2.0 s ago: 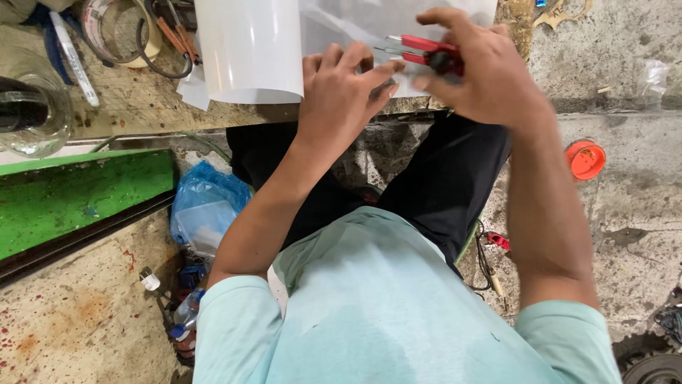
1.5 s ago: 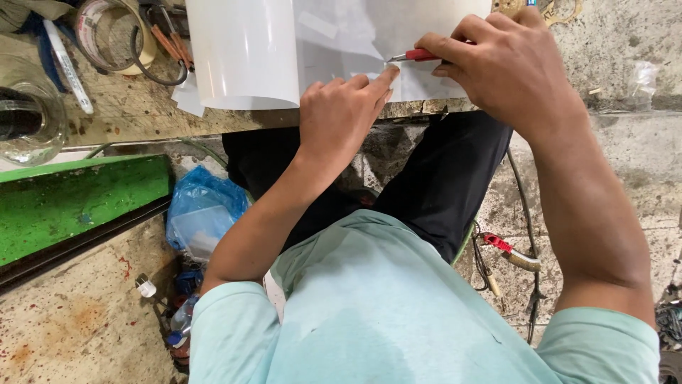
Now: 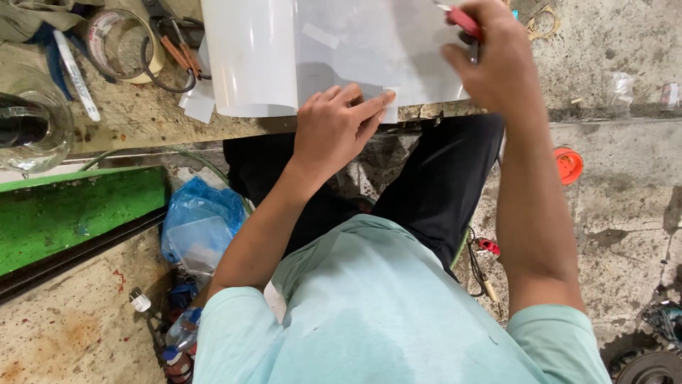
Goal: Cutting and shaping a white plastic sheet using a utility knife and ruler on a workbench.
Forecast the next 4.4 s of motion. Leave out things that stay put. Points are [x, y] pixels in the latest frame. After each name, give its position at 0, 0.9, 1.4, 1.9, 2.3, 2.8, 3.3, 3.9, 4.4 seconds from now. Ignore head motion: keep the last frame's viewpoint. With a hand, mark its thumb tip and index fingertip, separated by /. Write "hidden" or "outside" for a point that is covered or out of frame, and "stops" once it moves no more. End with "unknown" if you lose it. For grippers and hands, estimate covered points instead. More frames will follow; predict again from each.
red utility knife: [462, 20] [471, 83] [471, 85] [472, 86] [476, 87] [475, 86] [474, 85] [507, 39] [476, 57]
left hand: [380, 110]/[392, 97] [437, 90]/[447, 70] stops
right hand: [445, 51]/[467, 23] [463, 93]/[457, 64] [466, 99]/[456, 65] [466, 100]/[455, 66] [467, 102]/[458, 64] [465, 101]/[458, 65] [463, 101]/[458, 67] [493, 67]/[510, 36] [496, 68]/[496, 49]

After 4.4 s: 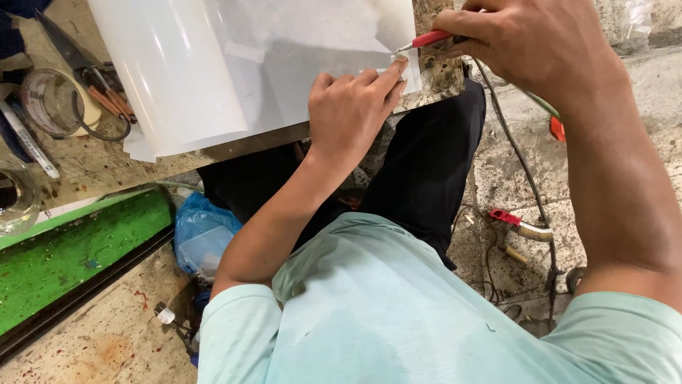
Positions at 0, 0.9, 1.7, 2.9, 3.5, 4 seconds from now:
red utility knife: [429, 38] outside outside outside [353, 14] outside
large white plastic sheet: [261, 59] [269, 46] [294, 39] [315, 51] [338, 72] [320, 82]
left hand: [400, 83]/[400, 61] [401, 100]/[404, 69] [389, 116]/[382, 102] [307, 110]/[192, 78] [277, 123]/[305, 90] [223, 92]/[214, 53]
right hand: [454, 47]/[450, 25] [444, 39]/outside [403, 45]/outside outside [353, 34]/[364, 7] [356, 7]/outside

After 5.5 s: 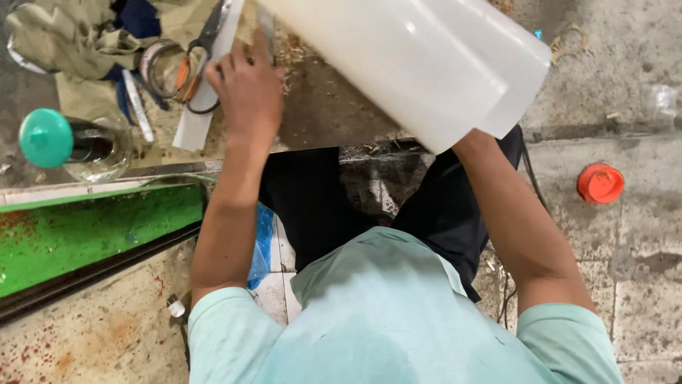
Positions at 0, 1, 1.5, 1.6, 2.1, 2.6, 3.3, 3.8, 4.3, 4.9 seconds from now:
red utility knife: hidden [404, 83] [416, 61] [418, 57] [431, 34] [410, 123] [436, 127] [423, 173] [436, 192] [424, 196]
large white plastic sheet: [426, 59] [391, 124] [391, 103] [397, 99] [364, 84] [351, 85] [334, 83] [335, 82] [323, 82] [319, 81]
metal try square ruler: [265, 27] [338, 57] [377, 73] [388, 70] [397, 85] [376, 70] [411, 73] [408, 97] [415, 110] [403, 114]
yellow-handled pliers: [345, 24] [345, 24] [345, 24] [345, 24] [365, 44] [309, 50] [298, 47] stops
left hand: [295, 75]/[257, 34] [279, 17]/outside [365, 85]/[367, 75] [383, 106]/[377, 91] [405, 122]/[405, 66] [352, 103]/[307, 59] [403, 148]/[388, 71] [387, 103]/[371, 48] [412, 105]/[419, 62] [406, 97]/[409, 52]
right hand: [403, 68]/[417, 38] [418, 96]/[399, 76] unknown

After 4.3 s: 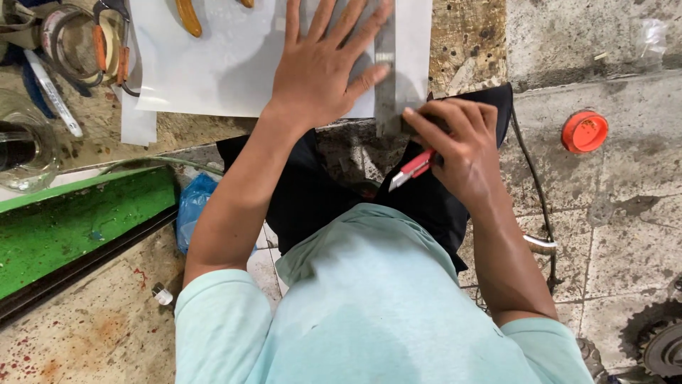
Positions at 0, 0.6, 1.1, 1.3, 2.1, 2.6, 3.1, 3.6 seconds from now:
red utility knife: [416, 167] [402, 174] [410, 187] [390, 187] [394, 189] [393, 186] [394, 181] [409, 189]
large white plastic sheet: [272, 48] [268, 45] [301, 46] [287, 48] [295, 51] [300, 47] [310, 51] [324, 70]
metal try square ruler: [386, 75] [372, 80] [402, 71] [380, 71] [395, 68] [394, 69] [386, 65] [397, 68]
left hand: [382, 68]/[386, 12] [375, 58]/outside [248, 4]/outside [183, 13]/outside [196, 76]/[119, 49] [196, 53]/[139, 34] [174, 60]/[149, 40] [203, 122]/[181, 108]
right hand: [413, 142]/[407, 117] [407, 150]/[393, 120] [406, 156]/[414, 118] [395, 163]/[382, 130] [398, 167]/[385, 134] [398, 166]/[383, 130] [410, 165]/[383, 127] [412, 165]/[396, 133]

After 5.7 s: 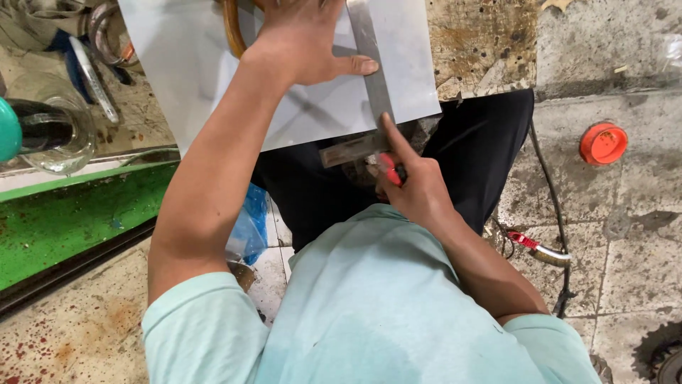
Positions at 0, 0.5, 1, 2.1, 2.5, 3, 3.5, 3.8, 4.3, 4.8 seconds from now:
red utility knife: [389, 167] [382, 149] [381, 149] [386, 154] stops
right hand: [380, 173]/[390, 111] [393, 150]/[378, 115] [392, 144]/[381, 114] stops

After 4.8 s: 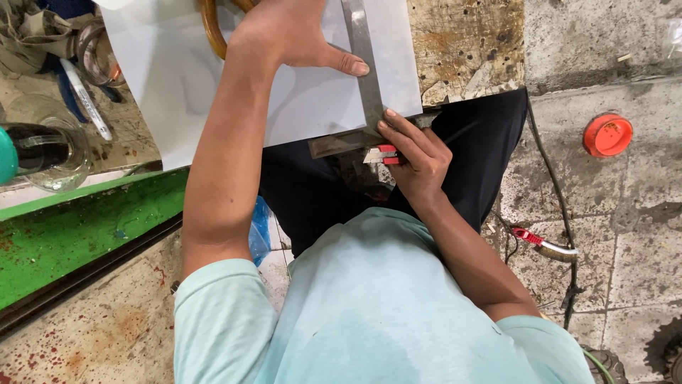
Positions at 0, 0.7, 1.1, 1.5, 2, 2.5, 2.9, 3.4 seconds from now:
left hand: [357, 79]/outside [357, 76]/[326, 10] [355, 72]/[320, 19] [355, 71]/[316, 25] [356, 72]/[318, 24] [355, 73]/[318, 21] [354, 74]/[323, 13] [354, 73]/[316, 21]

